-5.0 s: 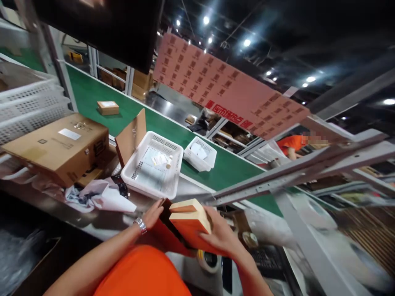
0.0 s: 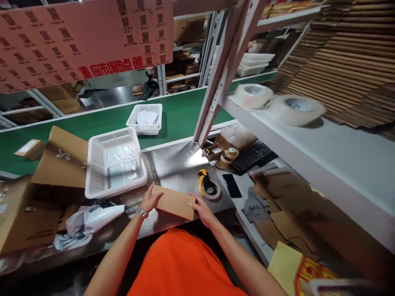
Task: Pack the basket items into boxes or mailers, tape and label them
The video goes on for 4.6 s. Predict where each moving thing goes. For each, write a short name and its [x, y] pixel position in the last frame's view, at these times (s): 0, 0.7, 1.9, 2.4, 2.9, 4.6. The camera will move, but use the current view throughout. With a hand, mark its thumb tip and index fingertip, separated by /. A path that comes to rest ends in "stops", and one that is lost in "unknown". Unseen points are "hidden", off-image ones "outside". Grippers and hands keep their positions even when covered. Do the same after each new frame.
small brown cardboard box: [174, 203] [181, 203] [177, 212] [174, 207] [176, 204] [175, 189]
yellow tape dispenser: [209, 187] [210, 183] [193, 201] [199, 207] [194, 204] [218, 191]
left hand: [162, 192]/[156, 184] [171, 191]/[167, 183] [177, 178]/[178, 188] [159, 174]/[162, 181] [169, 182]/[166, 189] [155, 179]/[160, 189]
right hand: [189, 204]/[186, 194] [212, 182]/[212, 175] [200, 203]/[199, 196] [197, 210]/[195, 198] [190, 207]/[189, 197] [187, 189]/[190, 175]

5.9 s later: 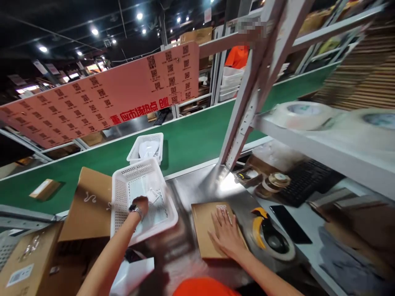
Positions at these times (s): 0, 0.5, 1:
small brown cardboard box: [216, 229] [220, 231] [221, 240]
left hand: [147, 205]/[144, 205] [143, 221]/[145, 214] unknown
right hand: [210, 229]/[212, 212] [217, 258]/[206, 236] [239, 255]/[232, 245]

